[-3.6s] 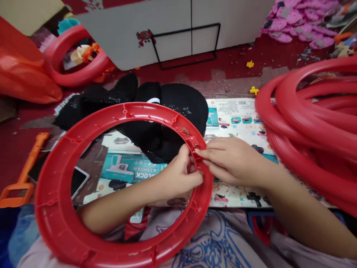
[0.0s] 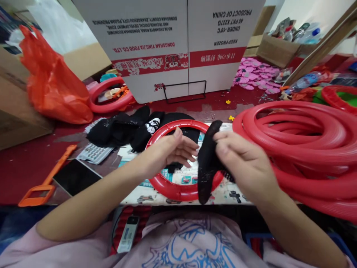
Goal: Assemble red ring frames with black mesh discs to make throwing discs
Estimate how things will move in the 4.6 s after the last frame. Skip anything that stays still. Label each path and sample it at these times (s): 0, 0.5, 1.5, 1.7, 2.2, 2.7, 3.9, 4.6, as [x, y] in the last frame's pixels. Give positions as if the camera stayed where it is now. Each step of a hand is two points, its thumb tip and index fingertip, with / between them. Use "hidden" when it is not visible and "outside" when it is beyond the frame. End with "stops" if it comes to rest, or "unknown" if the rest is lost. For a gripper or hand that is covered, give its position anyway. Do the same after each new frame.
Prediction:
red plastic ring frame: [184, 160] [184, 160] [188, 170] [183, 166] [192, 171] [191, 173] [187, 181] [186, 182]
black mesh disc with white logo: [211, 160] [196, 202] [194, 194] [200, 172] [194, 157] [193, 161] [188, 165] [187, 164]
left hand: [187, 126]/[196, 151] [182, 205]/[194, 210] [179, 144]/[191, 136] [181, 170]/[192, 149] [182, 130]/[181, 134] [184, 132]/[182, 136] [179, 133]/[183, 134] [182, 140]/[180, 144]
right hand: [215, 145]/[207, 159] [202, 218]/[198, 205] [199, 212]/[204, 225] [190, 156]/[188, 161] [195, 132]/[186, 133] [196, 135]/[189, 134] [194, 145]/[189, 145] [193, 146]/[188, 145]

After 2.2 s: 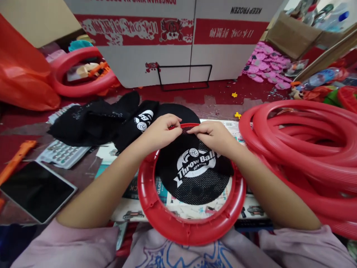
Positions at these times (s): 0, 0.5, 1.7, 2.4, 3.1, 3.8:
red plastic ring frame: [191, 183] [190, 184] [186, 196] [184, 197] [185, 198] [188, 194]
black mesh disc with white logo: [194, 165] [192, 167] [187, 173] [185, 173] [187, 175] [189, 172]
left hand: [180, 130]/[178, 134] [182, 132]/[179, 136] [177, 134]/[180, 134] [180, 142]/[177, 146] [179, 142]/[177, 146] [185, 145]/[193, 144]
right hand: [197, 133]/[185, 134] [196, 135]/[188, 133] [194, 149]/[187, 147] [194, 150]/[186, 147] [196, 152]/[188, 148] [205, 148]/[196, 145]

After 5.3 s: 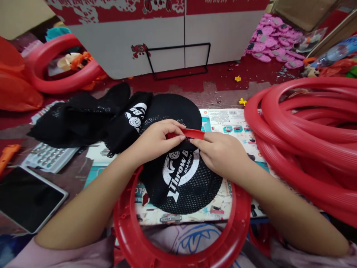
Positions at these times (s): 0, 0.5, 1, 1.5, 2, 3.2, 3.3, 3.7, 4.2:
red plastic ring frame: [182, 203] [182, 204] [182, 202] [182, 201] [182, 202] [182, 190] [181, 187] [192, 192] [195, 201]
black mesh disc with white logo: [182, 175] [182, 175] [183, 174] [185, 174] [185, 176] [179, 172] [178, 169] [181, 176] [180, 183]
left hand: [184, 137]/[185, 140] [183, 138]/[184, 142] [183, 142]/[193, 142] [184, 143]/[198, 139] [182, 145]/[196, 142] [175, 131]/[180, 121] [171, 129]/[176, 119] [167, 145]/[169, 122] [179, 136]/[178, 139]
right hand: [200, 146]/[192, 142] [203, 152]/[195, 148] [211, 148]/[199, 146] [213, 146]/[203, 145] [210, 151]/[205, 152] [204, 162]/[204, 164] [203, 160]/[205, 159] [203, 151]/[205, 152] [201, 151]/[188, 152]

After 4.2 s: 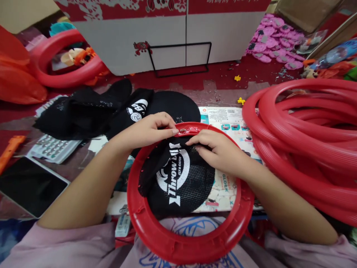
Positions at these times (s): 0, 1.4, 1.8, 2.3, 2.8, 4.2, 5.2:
left hand: [178, 131]/[177, 135] [175, 135]/[173, 138] [182, 134]/[191, 129] [184, 142]/[181, 142] [183, 137]/[178, 137] [182, 135]/[181, 136] [185, 138]/[195, 140]
right hand: [198, 146]/[186, 146] [202, 151]/[193, 147] [204, 148]/[191, 147] [198, 146]/[193, 150] [197, 144]/[189, 141] [198, 143]/[192, 141] [205, 140]/[200, 138]

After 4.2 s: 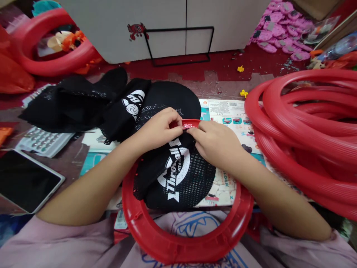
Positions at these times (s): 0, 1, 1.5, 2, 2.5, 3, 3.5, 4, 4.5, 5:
left hand: [181, 129]/[180, 130] [184, 132]/[195, 134] [185, 132]/[195, 132] [185, 132]/[196, 132] [183, 131]/[192, 129] [175, 129]/[182, 126] [183, 133]/[190, 127] [185, 127]/[183, 131] [183, 128]/[181, 132] [187, 127]/[187, 128]
right hand: [198, 137]/[192, 135] [205, 133]/[200, 132] [206, 132]/[199, 130] [208, 131]/[201, 132] [206, 137]/[199, 136] [198, 145]/[201, 142] [203, 141]/[196, 140] [202, 136]/[195, 133] [202, 135]/[197, 134] [205, 143]/[201, 145]

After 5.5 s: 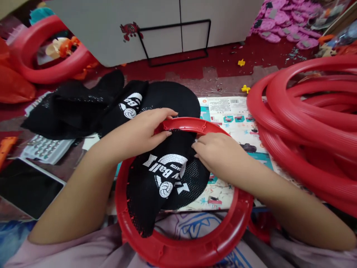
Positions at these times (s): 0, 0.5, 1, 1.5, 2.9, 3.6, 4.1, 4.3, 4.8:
red plastic ring frame: [184, 192] [191, 195] [192, 193] [191, 194] [192, 197] [191, 197] [194, 195] [192, 198] [190, 196]
black mesh disc with white logo: [167, 176] [169, 182] [170, 183] [169, 183] [171, 184] stops
left hand: [172, 133]/[179, 118] [166, 139]/[171, 124] [178, 133]/[178, 136] [177, 130]/[173, 135] [176, 130]/[172, 135] [176, 132]/[173, 136] [185, 133]/[190, 134] [186, 135]/[186, 137] [185, 131]/[184, 134]
right hand: [198, 154]/[199, 156] [198, 151]/[199, 153] [199, 138]/[202, 141] [202, 140]/[187, 139] [203, 140]/[194, 139] [205, 144]/[200, 144] [204, 141]/[200, 141] [201, 141]/[197, 142] [200, 137]/[196, 137]

